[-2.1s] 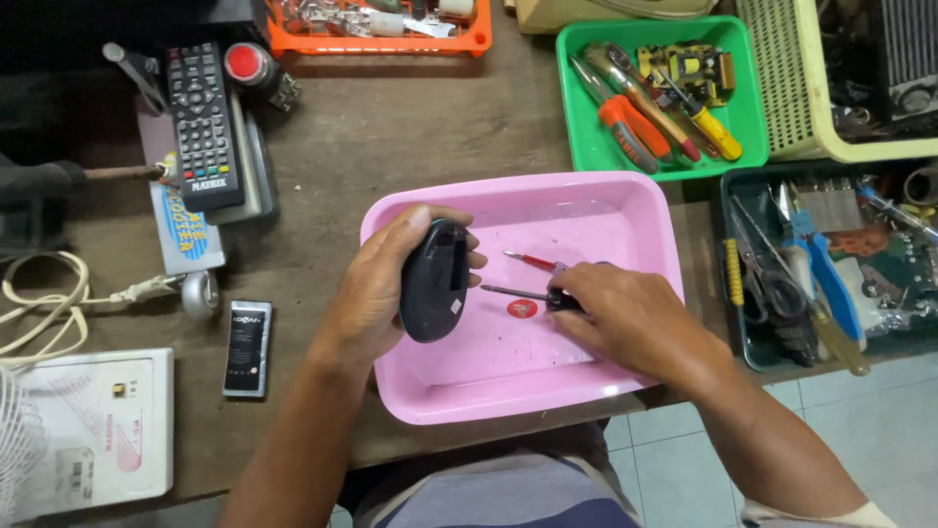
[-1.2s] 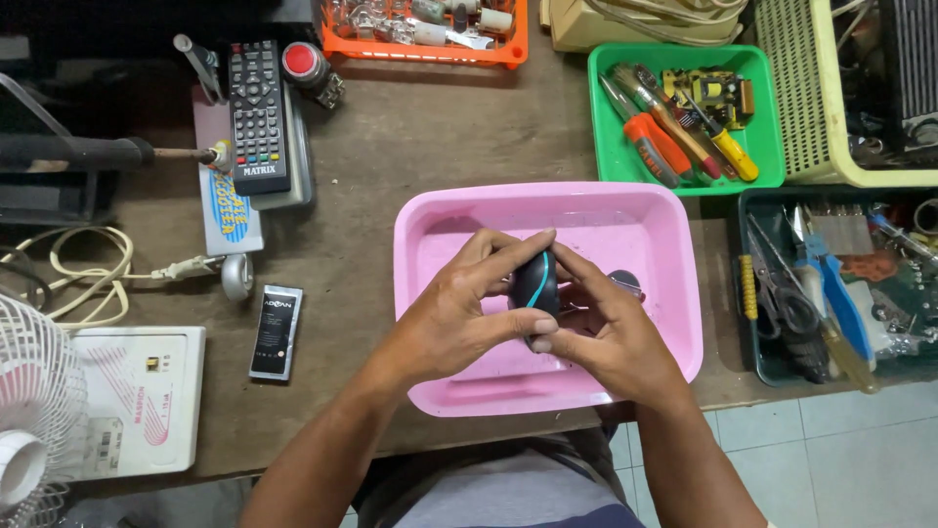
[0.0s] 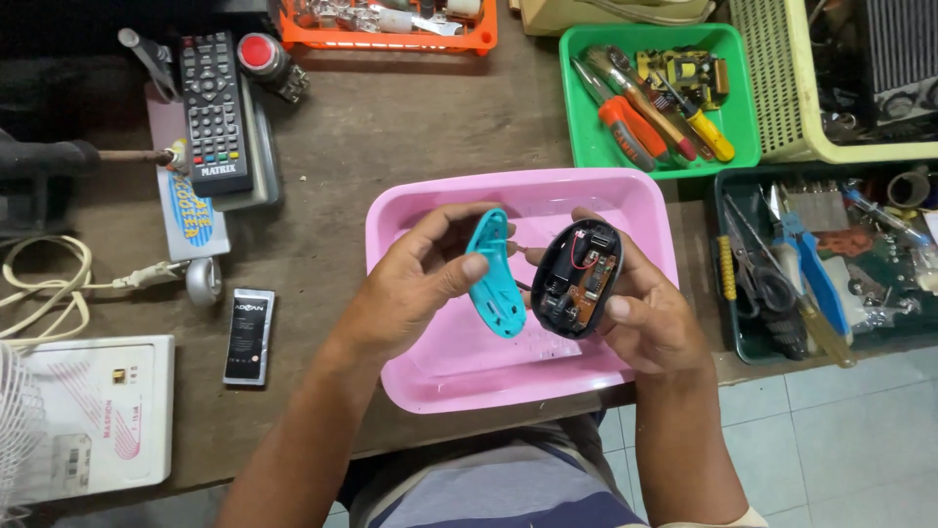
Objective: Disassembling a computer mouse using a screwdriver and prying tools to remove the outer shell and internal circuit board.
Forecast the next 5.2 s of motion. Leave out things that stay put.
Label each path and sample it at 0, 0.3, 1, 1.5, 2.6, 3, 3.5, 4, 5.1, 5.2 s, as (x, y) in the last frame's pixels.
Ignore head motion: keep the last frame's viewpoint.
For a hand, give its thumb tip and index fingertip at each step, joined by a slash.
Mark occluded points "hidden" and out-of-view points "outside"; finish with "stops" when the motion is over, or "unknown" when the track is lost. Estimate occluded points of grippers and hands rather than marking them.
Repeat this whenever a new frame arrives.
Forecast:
black mouse base: (576, 279) (604, 280) (604, 282) (584, 275) (408, 153) (403, 167) (408, 170) (408, 172) (424, 182) (424, 183)
teal mouse top shell: (494, 274) (470, 265) (469, 248) (434, 258) stops
mouse circuit board: (586, 289) (615, 292) (615, 293) (597, 286) (391, 156) (385, 172) (394, 173) (393, 175) (410, 183) (409, 184)
left hand: (486, 264)/(496, 203) (457, 236)/(483, 209) (460, 242)/(469, 204) (580, 345)/(559, 249) (331, 119)/(421, 105) (334, 135)/(418, 126) (346, 134)/(426, 121) (350, 136)/(426, 122) (377, 140)/(448, 138) (376, 140)/(450, 143)
right hand: (603, 307)/(572, 207) (648, 307)/(593, 213) (652, 301)/(600, 219) (620, 304)/(611, 221) (583, 167)/(587, 157) (572, 180)/(575, 160) (564, 178)/(560, 163) stops

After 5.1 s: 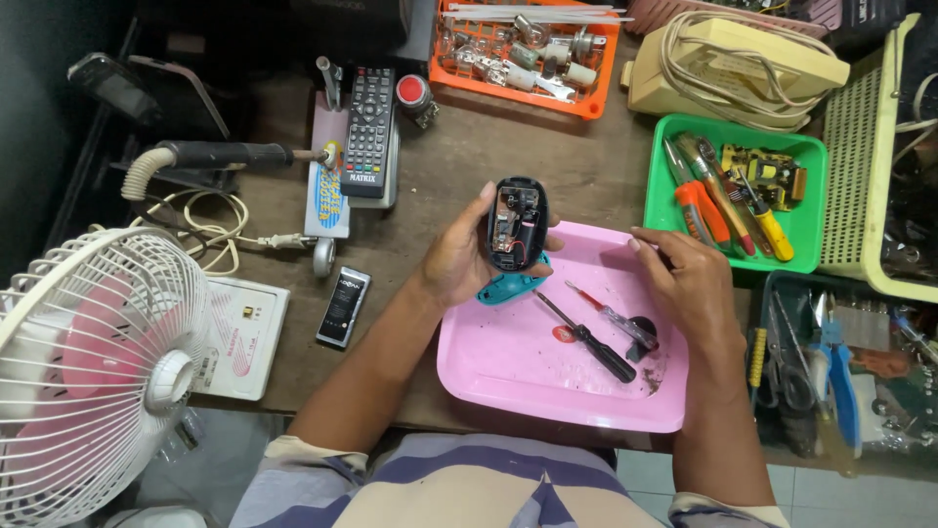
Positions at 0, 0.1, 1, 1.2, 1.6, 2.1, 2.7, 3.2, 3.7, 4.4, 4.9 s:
black mouse base: (517, 224) (517, 225) (526, 235) (524, 236) (523, 235) (522, 233) (528, 248) stops
mouse circuit board: (506, 223) (506, 224) (515, 236) (514, 238) (513, 238) (512, 234) (522, 244) stops
left hand: (490, 185)/(545, 194) (491, 185)/(546, 198) (510, 204)/(550, 218) (510, 203)/(551, 215) (509, 206)/(550, 221) (507, 200)/(550, 217) (514, 211)/(559, 231) (525, 213)/(571, 222) (522, 217)/(564, 226) stops
right hand: (634, 242)/(627, 232) (634, 242)/(627, 232) (566, 264)/(550, 206) (561, 274)/(540, 216) (557, 272)/(539, 219) (552, 271)/(532, 249) (537, 267)/(544, 195) (563, 214)/(550, 210) (555, 223)/(545, 210) (569, 211)/(549, 206) (566, 208)/(543, 202)

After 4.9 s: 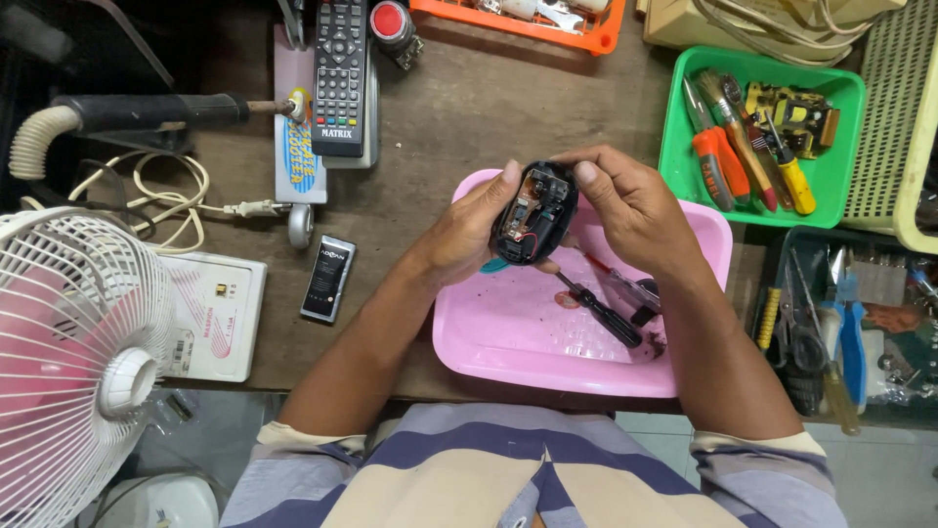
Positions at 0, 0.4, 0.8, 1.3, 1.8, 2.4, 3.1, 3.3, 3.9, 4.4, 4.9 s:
mouse circuit board: (523, 211) (524, 210) (525, 208) (525, 209) (524, 215) (523, 229) hidden hidden hidden (526, 232) (528, 217)
left hand: (520, 171)/(567, 182) (519, 170)/(569, 178) (519, 168)/(569, 172) (520, 168)/(570, 172) (528, 170)/(570, 172) (539, 181)/(566, 185) (540, 192)/(556, 192) (535, 190)/(548, 189) (536, 186)/(554, 186) (531, 176)/(554, 185) (523, 172)/(562, 171)
right hand: (577, 164)/(549, 157) (575, 168)/(552, 158) (576, 172)/(551, 159) (573, 173)/(551, 157) (549, 204)/(549, 165) (563, 181)/(547, 161) (565, 240)/(566, 221) (540, 256)/(532, 242) (538, 248)/(537, 248) (539, 247)/(540, 245) (539, 246)/(538, 236)

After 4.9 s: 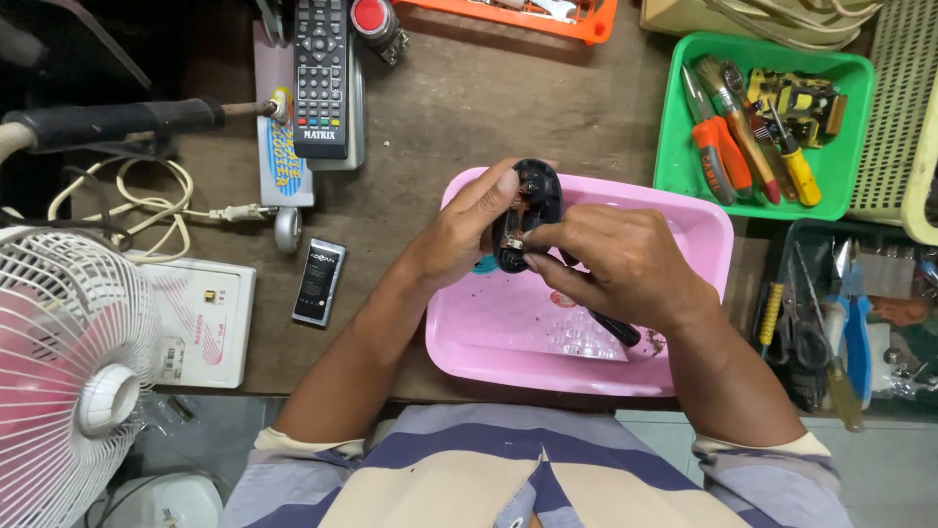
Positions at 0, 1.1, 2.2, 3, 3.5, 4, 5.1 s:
black mouse base: (526, 216) (540, 217) (471, 231) (469, 240) (475, 235) (468, 228) (526, 303)
mouse circuit board: (517, 221) (532, 219) (550, 216) (563, 218) (561, 218) (575, 209) (612, 292)
left hand: (511, 175)/(552, 173) (522, 184)/(563, 170) (508, 180)/(550, 174) (515, 195)/(547, 181) (519, 196)/(549, 175) (510, 194)/(542, 166) (530, 236)/(570, 240)
right hand: (529, 252)/(528, 242) (551, 210)/(563, 181) (566, 212)/(569, 172) (578, 213)/(579, 175) (576, 214)/(572, 175) (586, 209)/(589, 166) (625, 291)/(642, 264)

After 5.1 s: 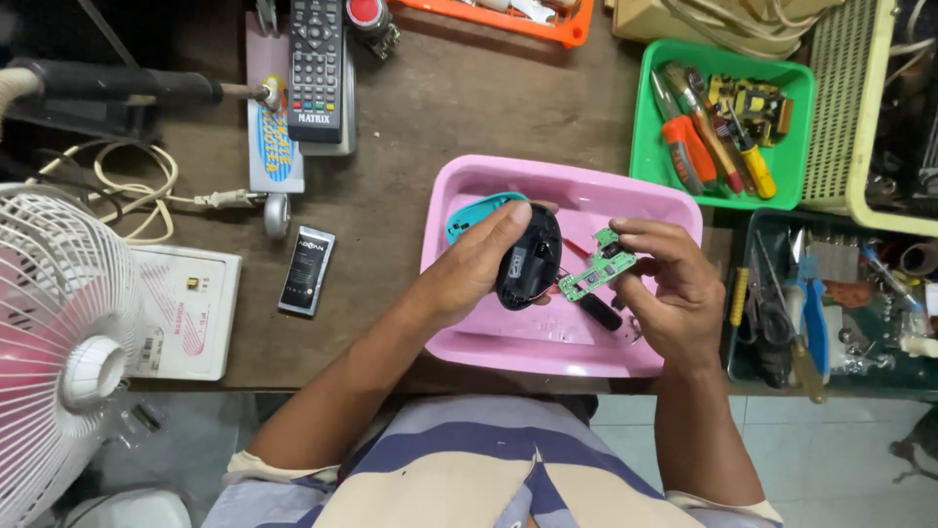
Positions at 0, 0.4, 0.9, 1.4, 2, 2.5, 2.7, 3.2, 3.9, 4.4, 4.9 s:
black mouse base: (528, 257) (522, 308) (521, 300) (517, 311) stops
mouse circuit board: (598, 268) (588, 315) (574, 309) (558, 303) (548, 294) (550, 300) (546, 302) stops
left hand: (522, 210)/(559, 217) (512, 274)/(528, 257) (524, 280)/(521, 253) (547, 324)/(548, 279) (548, 319)/(547, 282) (543, 304)/(539, 271) (524, 279)/(526, 254) (526, 276)/(535, 274) stops
right hand: (610, 267)/(625, 240) (601, 313)/(608, 296) (586, 314)/(589, 296) (577, 306)/(576, 285) (584, 297)/(572, 273) (569, 288)/(559, 268) (570, 288)/(559, 269) (570, 289)/(553, 269) (564, 290)/(545, 273) stops

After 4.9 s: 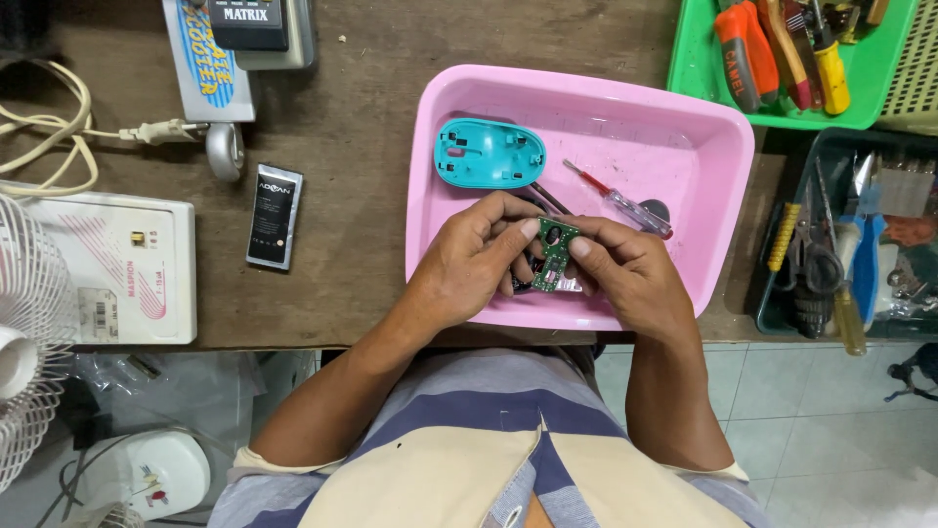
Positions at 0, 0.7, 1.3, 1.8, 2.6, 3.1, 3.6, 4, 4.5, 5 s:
mouse circuit board: (554, 255) (554, 254) (553, 254) (555, 254) (555, 254) (553, 253) (541, 239) (531, 233) stops
left hand: (532, 225)/(545, 218) (533, 225)/(545, 216) (530, 224)/(544, 216) (529, 225)/(543, 217) (530, 225)/(543, 217) (530, 222)/(546, 214) (560, 268)/(540, 200) (542, 265)/(530, 189) (523, 253)/(526, 186) (522, 251)/(531, 189)

